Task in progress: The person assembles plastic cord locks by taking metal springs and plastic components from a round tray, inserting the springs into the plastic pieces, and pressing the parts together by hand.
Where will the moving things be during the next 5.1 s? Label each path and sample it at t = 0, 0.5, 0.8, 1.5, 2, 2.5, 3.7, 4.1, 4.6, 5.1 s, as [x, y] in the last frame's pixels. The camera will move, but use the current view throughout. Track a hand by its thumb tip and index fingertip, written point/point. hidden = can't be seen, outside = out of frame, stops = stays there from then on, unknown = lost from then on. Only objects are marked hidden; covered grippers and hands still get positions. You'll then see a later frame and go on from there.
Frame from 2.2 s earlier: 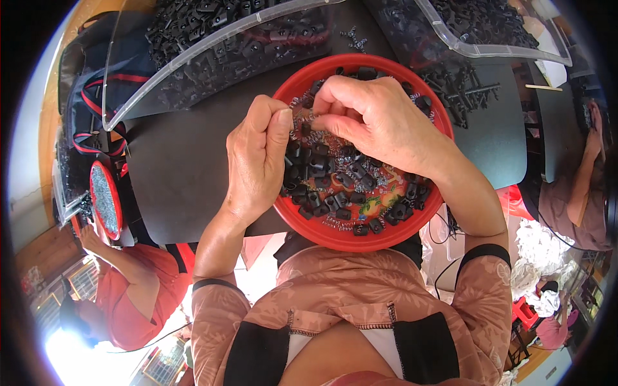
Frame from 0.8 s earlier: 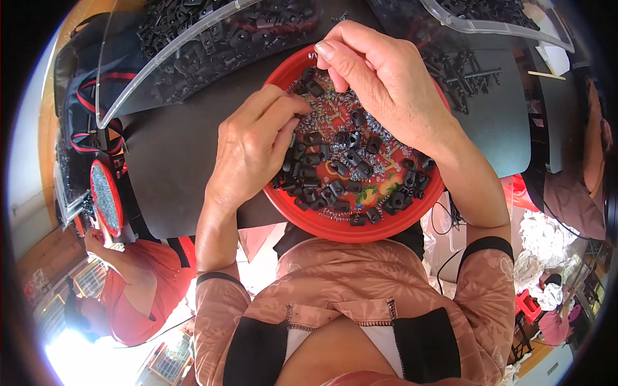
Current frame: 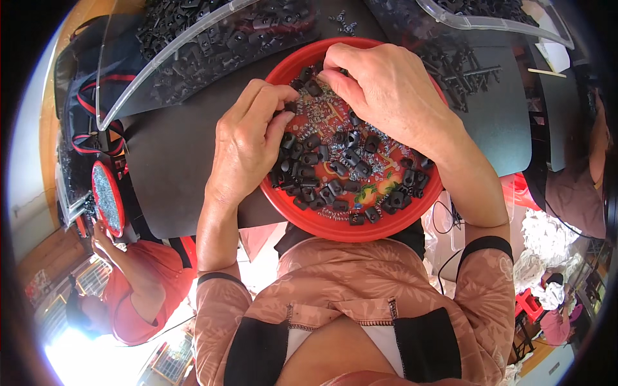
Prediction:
left hand: [287, 116]/[291, 98] [294, 119]/[295, 102] [301, 117]/[291, 101] [296, 115]/[289, 104] [287, 115]/[288, 101] [291, 110]/[278, 115] [299, 108]/[285, 101] [300, 108]/[288, 102] [328, 137]/[325, 125] [326, 134]/[323, 131]
right hand: [329, 77]/[345, 74] [334, 109]/[332, 103] [334, 92]/[336, 85] [311, 102]/[325, 100] [304, 107]/[316, 115] [311, 103]/[312, 89] [379, 131]/[379, 123] [370, 134]/[370, 125] [351, 143]/[359, 130] [340, 147]/[352, 134]

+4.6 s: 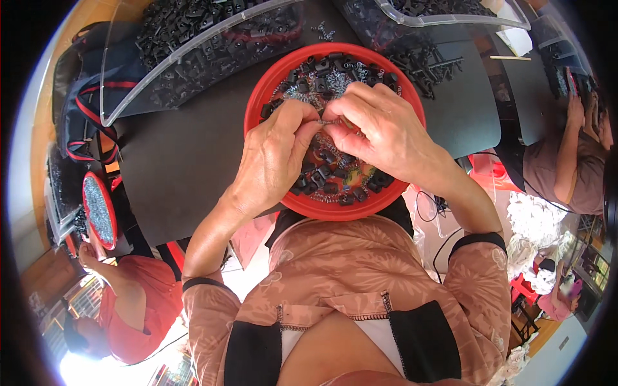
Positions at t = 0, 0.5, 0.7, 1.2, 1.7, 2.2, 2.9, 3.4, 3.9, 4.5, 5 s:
small metal coil spring: [323, 123] [320, 126] [321, 125] [331, 123] [341, 127] [339, 137] [339, 140] [340, 152] [369, 138] [359, 137] [335, 157]
left hand: [314, 129]/[310, 119] [312, 125]/[310, 123] [307, 124]/[308, 134] [313, 122]/[320, 147] [329, 128]/[324, 145] [327, 133]/[321, 144] [332, 134]/[326, 148] [329, 135]/[331, 166] [292, 105]/[298, 138] [305, 138]/[304, 130] [324, 162]/[324, 154]
right hand: [334, 133]/[340, 120] [325, 136]/[335, 124] [329, 131]/[333, 120] [339, 136]/[341, 134] [352, 131]/[354, 121] [351, 138]/[354, 129] [344, 150]/[351, 146] [359, 178]/[353, 152] [375, 143]/[383, 139] [365, 142]/[372, 134] [339, 164]/[343, 157]

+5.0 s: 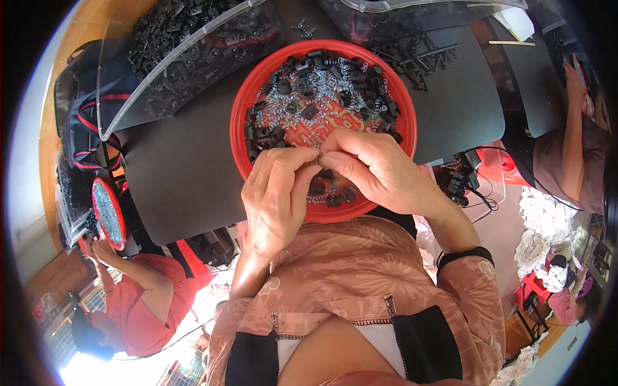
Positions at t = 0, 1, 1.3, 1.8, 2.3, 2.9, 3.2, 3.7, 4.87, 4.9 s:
small metal coil spring: [320, 158] [328, 160] [328, 179] [325, 167] [339, 154] [324, 144] [326, 163] [349, 152] [270, 109] [270, 106]
left hand: [310, 163]/[308, 155] [324, 166]/[320, 144] [327, 181]/[321, 171] [318, 171]/[307, 183] [274, 99]/[274, 93] [317, 152]/[314, 141] [318, 168]/[316, 165] [304, 101]/[297, 90] [266, 112]/[268, 102] [263, 111]/[265, 102]
right hand: [323, 165]/[329, 157] [335, 168]/[339, 156] [333, 181]/[329, 191] [340, 179]/[336, 162] [349, 162]/[350, 148] [328, 151]/[332, 139] [332, 169]/[341, 161] [354, 159]/[359, 149] [271, 111]/[289, 117] [270, 110]/[286, 116]

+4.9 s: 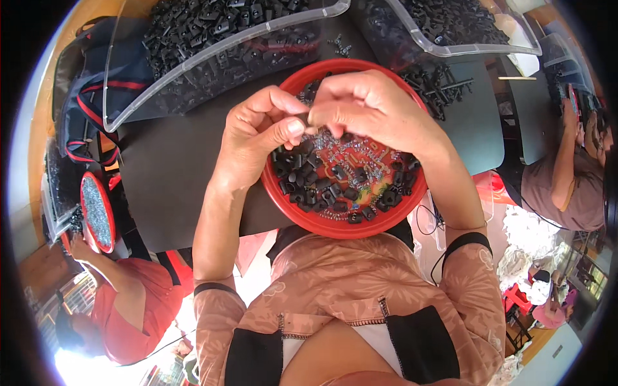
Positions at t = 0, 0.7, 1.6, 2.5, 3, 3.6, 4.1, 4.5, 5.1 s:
black plastic cord lock housing: [302, 120] [285, 102] [288, 93] [280, 95] [278, 98] [265, 96] [270, 109] [278, 104] [275, 87]
small metal coil spring: [308, 121] [287, 101] [290, 92] [282, 93] [280, 97] [267, 95] [271, 109] [281, 106] [277, 86]
handful of black plastic pieces: hidden hidden hidden hidden hidden hidden hidden outside [458, 1]
left hand: [301, 125]/[302, 115] [276, 103]/[285, 94] [272, 93]/[291, 89] [266, 98]/[285, 88] [265, 99]/[283, 91] [255, 97]/[267, 93] [258, 108]/[271, 103] [268, 104]/[279, 99] [261, 87]/[277, 81]
right hand: [310, 125]/[321, 132] [333, 147]/[334, 140] [378, 133]/[381, 127] [396, 190]/[403, 180] [318, 213]/[291, 200] [444, 0]/outside [399, 8]/outside [392, 15]/outside outside

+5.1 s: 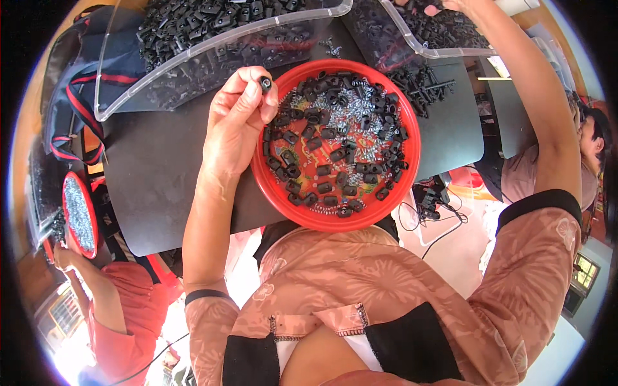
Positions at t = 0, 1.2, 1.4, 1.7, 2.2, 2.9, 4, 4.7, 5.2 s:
black plastic cord lock housing: [265, 84] [258, 83] [268, 76] [275, 73] [287, 69] hidden hidden [264, 79] [261, 78]
handful of black plastic pieces: [435, 5] [292, 141] [292, 141] hidden hidden hidden hidden hidden hidden
handful of black plastic pieces: hidden hidden hidden hidden hidden hidden hidden outside [306, 128]
left hand: [252, 84]/[266, 78] [244, 86]/[258, 79] [258, 76]/[274, 72] [272, 85]/[282, 79] [280, 71]/[290, 75] [285, 58]/[287, 62] [289, 74]/[297, 65] [254, 80]/[269, 75] [248, 79]/[264, 72]
right hand: [393, 1]/outside [367, 39]/[355, 34] outside [398, 12]/outside [397, 11]/outside outside [401, 1]/outside outside [312, 141]/[299, 113]

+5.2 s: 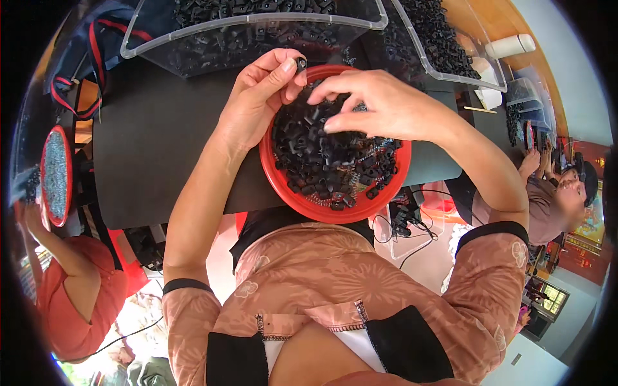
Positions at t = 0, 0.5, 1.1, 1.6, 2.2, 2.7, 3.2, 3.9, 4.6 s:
black plastic cord lock housing: [299, 65] [301, 68] [307, 79] [302, 76] [303, 81] [309, 88] [310, 84] [311, 96] [311, 104]
black plastic cord lock plunger: hidden hidden hidden hidden hidden [330, 95] [321, 77] [325, 94] [320, 100]
small metal coil spring: [302, 64] [304, 67] [309, 79] [304, 76] [306, 81] [312, 88] hidden hidden hidden
left hand: [289, 62]/[302, 61] [290, 65]/[304, 64] [301, 76]/[308, 72] [292, 74]/[302, 68] [295, 77]/[305, 73] [305, 86]/[309, 82] [307, 88]/[306, 80] [309, 101]/[308, 90] [304, 111]/[301, 104]
right hand: [328, 132]/[318, 106] [362, 120]/[359, 113] [351, 165]/[359, 158] [335, 155]/[345, 143] [329, 150]/[334, 140] [334, 104]/[331, 92] [325, 78]/[316, 73] [327, 99]/[328, 94] [320, 111]/[330, 108]

